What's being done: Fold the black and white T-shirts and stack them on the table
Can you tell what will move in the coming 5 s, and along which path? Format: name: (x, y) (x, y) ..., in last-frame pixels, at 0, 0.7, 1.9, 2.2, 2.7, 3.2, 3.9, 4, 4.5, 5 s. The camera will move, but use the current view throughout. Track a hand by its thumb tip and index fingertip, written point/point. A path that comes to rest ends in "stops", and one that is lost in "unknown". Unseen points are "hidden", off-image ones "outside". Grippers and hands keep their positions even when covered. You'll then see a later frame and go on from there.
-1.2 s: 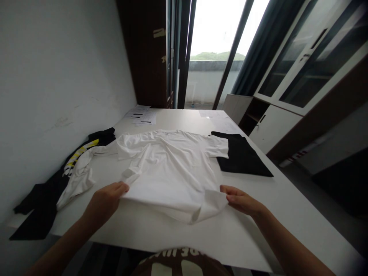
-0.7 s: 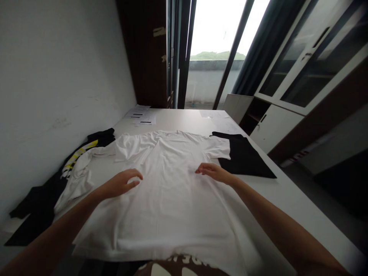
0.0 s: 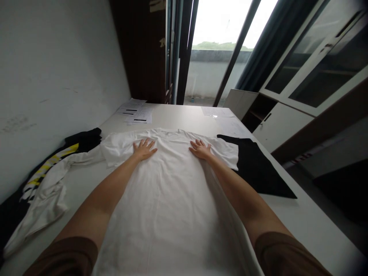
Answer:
white short-sleeved T-shirt: (171, 192) (171, 180) (166, 180) (167, 180) (164, 178) (163, 175) (168, 179) (170, 181) (163, 181) (169, 187)
left hand: (156, 149)/(154, 141) (153, 139)/(151, 134) (111, 140)/(109, 137) (124, 142)/(123, 143) (114, 137)/(106, 136) (114, 131)/(111, 130) (143, 159)/(143, 153) (143, 169)/(144, 162) (180, 210)/(184, 199) outside
right hand: (190, 148)/(191, 142) (191, 138)/(192, 133) (220, 148)/(219, 144) (221, 149)/(218, 142) (229, 144)/(228, 135) (228, 147)/(225, 140) (225, 138)/(229, 134) (224, 138)/(230, 131) (222, 141)/(220, 134) (230, 143)/(228, 136)

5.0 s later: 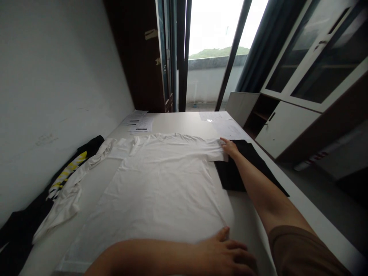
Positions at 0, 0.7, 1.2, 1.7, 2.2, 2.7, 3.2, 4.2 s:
white short-sleeved T-shirt: (164, 188) (161, 192) (160, 194) (143, 198) (143, 195) (141, 194) (145, 193) (153, 185)
left hand: outside (227, 270)/(231, 268) (205, 271)/outside (153, 265)/outside (142, 265)/(147, 271) (138, 274)/(150, 273) (148, 244)/(153, 242) (173, 244)/(184, 220)
right hand: (223, 145)/(221, 139) (216, 139)/(214, 132) (211, 136)/(211, 133) unknown

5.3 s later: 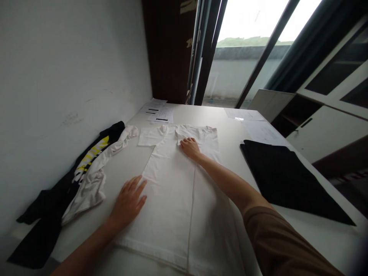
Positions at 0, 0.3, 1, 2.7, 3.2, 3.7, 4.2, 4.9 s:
white short-sleeved T-shirt: (181, 186) (178, 189) (178, 174) (196, 193) (198, 189) (199, 187) stops
left hand: (145, 195)/(149, 182) (137, 188)/(136, 179) (138, 192)/(136, 197) (197, 244)/(198, 238) (200, 253)/(208, 247) (209, 247)/(214, 237) (211, 260)/(221, 232) (213, 261)/(224, 234)
right hand: (182, 145)/(182, 146) (175, 145)/(176, 146) (138, 141)/(142, 138) (212, 138)/(213, 137) (219, 142)/(217, 136) (214, 146)/(214, 141) (212, 152)/(212, 146) (212, 143)/(210, 137)

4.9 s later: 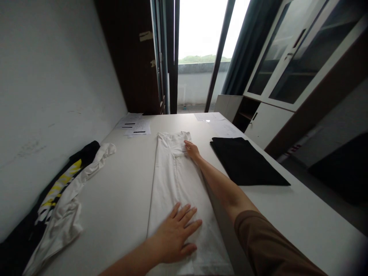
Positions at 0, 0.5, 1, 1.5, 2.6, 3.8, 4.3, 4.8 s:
white short-sleeved T-shirt: (180, 186) (181, 187) (180, 187) (181, 190) (182, 197) (192, 221) (182, 187) (178, 181)
left hand: (198, 251)/(203, 223) (197, 251)/(202, 223) (196, 251)/(202, 223) (197, 260)/(205, 233) (150, 256)/(165, 237) unknown
right hand: (186, 145)/(183, 141) (189, 145)/(186, 145) (172, 151)/(171, 146) (182, 169)/(178, 163) (218, 263)/(201, 245) (219, 188)/(205, 195) (201, 154)/(193, 158) (190, 149)/(190, 151)

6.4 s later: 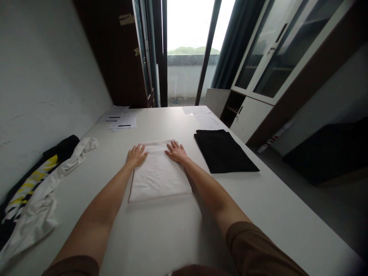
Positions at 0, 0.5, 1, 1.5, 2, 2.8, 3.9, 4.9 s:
white short-sleeved T-shirt: (159, 170) (161, 170) (160, 169) (160, 169) (156, 170) (160, 170) (161, 195) (161, 194)
left hand: (148, 152)/(146, 145) (140, 159)/(137, 151) (154, 174)/(156, 164) (174, 206)/(182, 192) (170, 195)/(170, 196) (140, 167)/(140, 161) (139, 165)/(138, 155) (142, 166)/(142, 156)
right hand: (166, 151)/(168, 144) (170, 149)/(174, 142) (160, 157)/(160, 149) (167, 154)/(167, 147) (173, 172)/(170, 164) (149, 199)/(149, 192) (141, 251)/(149, 244) (142, 250)/(146, 243)

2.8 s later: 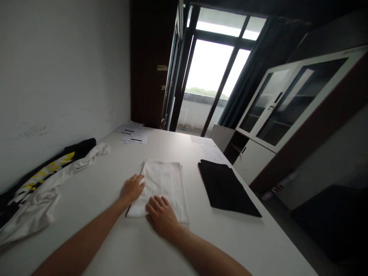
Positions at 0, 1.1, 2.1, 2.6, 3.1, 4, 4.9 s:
white short-sleeved T-shirt: (162, 189) (158, 215) (159, 215) (158, 214) (158, 215) (158, 214) (156, 223)
left hand: (143, 182)/(144, 176) (143, 179)/(144, 170) (146, 181)/(148, 172) (146, 179)/(147, 171) (146, 180)/(145, 168) (143, 179)/(147, 174) (155, 193)/(156, 182)
right hand: (147, 217)/(148, 209) (129, 274)/(139, 269) (131, 272)/(136, 266) (132, 270)/(135, 265) (132, 270)/(138, 265) (138, 251)/(140, 251) (171, 190)/(174, 179)

